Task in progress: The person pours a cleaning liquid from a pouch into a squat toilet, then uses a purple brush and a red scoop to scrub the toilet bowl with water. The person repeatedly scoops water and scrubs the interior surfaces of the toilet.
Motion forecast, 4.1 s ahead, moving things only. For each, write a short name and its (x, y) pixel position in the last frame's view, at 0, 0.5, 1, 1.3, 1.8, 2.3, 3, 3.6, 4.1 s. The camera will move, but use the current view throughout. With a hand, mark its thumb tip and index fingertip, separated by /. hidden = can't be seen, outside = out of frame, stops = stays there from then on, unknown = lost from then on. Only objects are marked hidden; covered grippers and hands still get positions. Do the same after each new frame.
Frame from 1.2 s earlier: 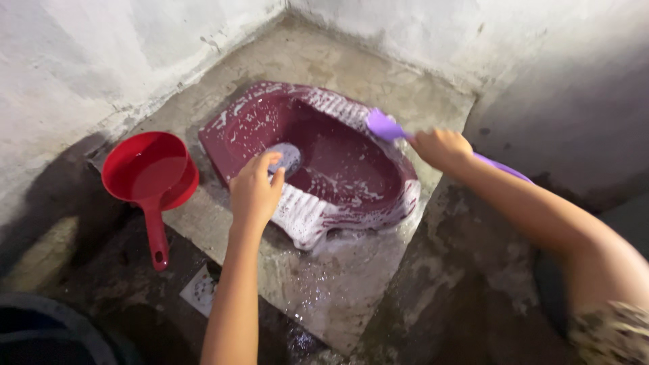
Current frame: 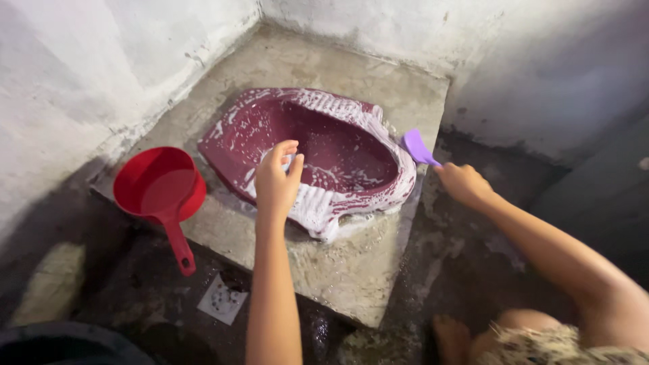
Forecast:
purple toilet brush: (454, 177) (428, 154) (402, 90) (337, 82) (394, 108) (400, 118) (450, 116) (407, 126) (404, 126)
left hand: (300, 155)/(293, 143) (306, 182)/(301, 170) (273, 196)/(270, 186) (266, 168)/(264, 157) (261, 144)/(258, 136) (253, 159)/(250, 150) (238, 163)/(234, 154) (225, 182)/(215, 170) (197, 214)/(180, 199)
right hand: (437, 169)/(444, 172) (411, 137)/(411, 131) (367, 89)/(370, 93) (311, 79)/(314, 82) (360, 107)/(360, 104) (377, 115)/(387, 116) (399, 116)/(414, 116) (379, 119)/(390, 122) (372, 120)/(383, 125)

